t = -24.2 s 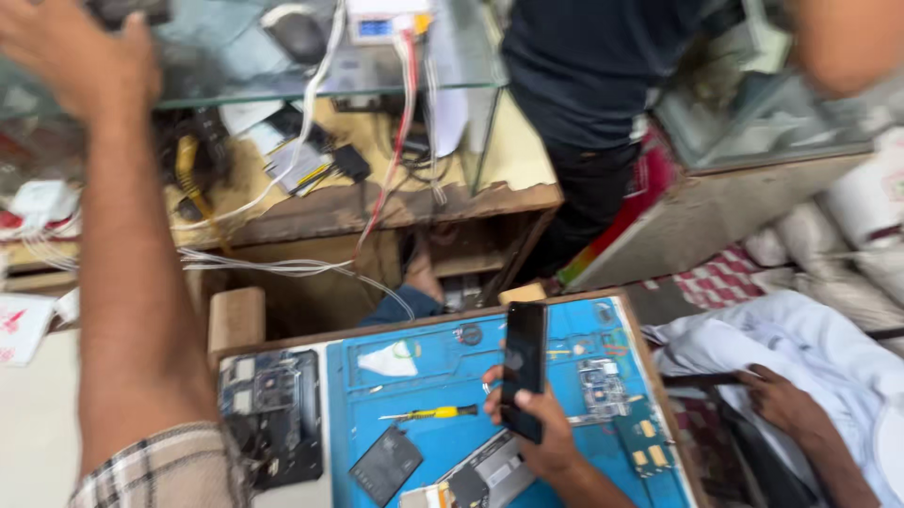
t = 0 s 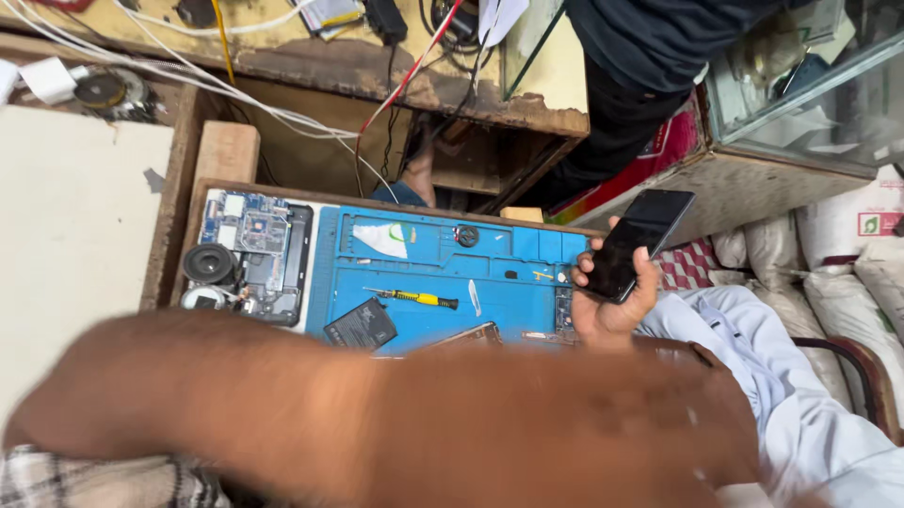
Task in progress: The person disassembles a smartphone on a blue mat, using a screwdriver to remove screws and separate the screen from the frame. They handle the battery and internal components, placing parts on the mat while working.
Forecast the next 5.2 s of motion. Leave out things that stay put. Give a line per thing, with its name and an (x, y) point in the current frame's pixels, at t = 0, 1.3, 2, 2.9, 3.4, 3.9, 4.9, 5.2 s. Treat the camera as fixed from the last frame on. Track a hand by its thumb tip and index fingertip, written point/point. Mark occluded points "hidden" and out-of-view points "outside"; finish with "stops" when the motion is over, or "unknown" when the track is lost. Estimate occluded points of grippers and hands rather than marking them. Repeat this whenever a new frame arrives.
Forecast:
black smartphone: (636, 246) (609, 245) (606, 249) (602, 248) (609, 243) (597, 246) outside outside
left hand: (654, 496)/(692, 430) (468, 165)/(466, 151) (459, 178)/(458, 163) (439, 228)/(444, 133) (427, 249)/(424, 205) (440, 284)/(442, 239) (450, 334)/(457, 277) (448, 334)/(456, 278)
right hand: (644, 245)/(612, 215) (611, 248)/(592, 226) (609, 249)/(590, 229) (606, 252)/(587, 230) (604, 244)/(588, 225) (603, 252)/(588, 234) outside outside

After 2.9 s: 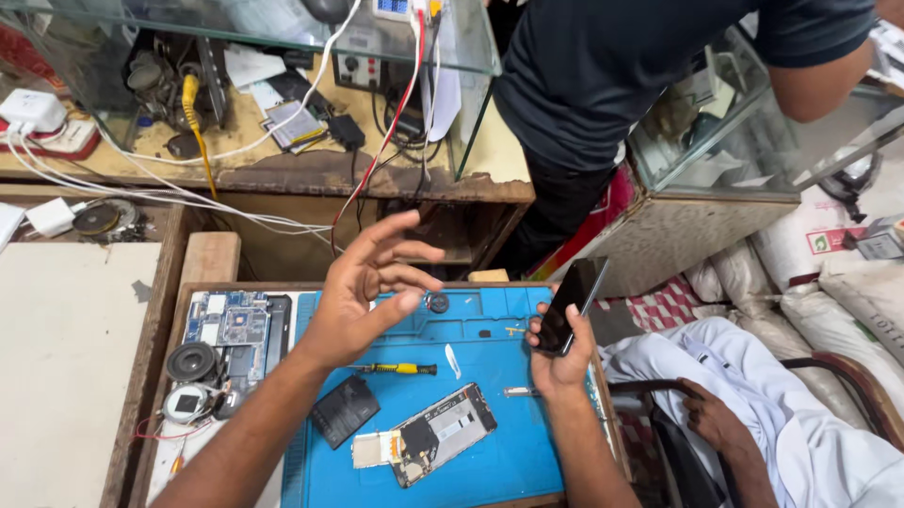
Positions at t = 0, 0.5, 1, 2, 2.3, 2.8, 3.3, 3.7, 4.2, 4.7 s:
black smartphone: (571, 305) (577, 299) (567, 304) (587, 41) (561, 28) hidden hidden hidden hidden hidden
yellow and black screwdriver: (398, 368) (398, 368) (398, 368) (398, 368) (398, 368) (398, 368) (398, 368) (398, 368) (411, 352) (434, 335)
left hand: (413, 297)/(413, 217) (408, 319)/(403, 279) (422, 351)/(421, 308) (437, 401)/(439, 344) (435, 402)/(438, 344) (439, 401)/(441, 347) (428, 380)/(436, 346) (423, 380)/(431, 348) (425, 367)/(424, 352) (424, 362)/(427, 344)
right hand: (575, 309)/(556, 289) (572, 301)/(557, 285) (573, 308)/(558, 293) (560, 54)/(596, 28) (548, 45)/(589, 15) (550, 9)/(564, 5) (491, 236)/(505, 204) (508, 286)/(513, 221) (447, 381)/(448, 345) (445, 364)/(447, 348)

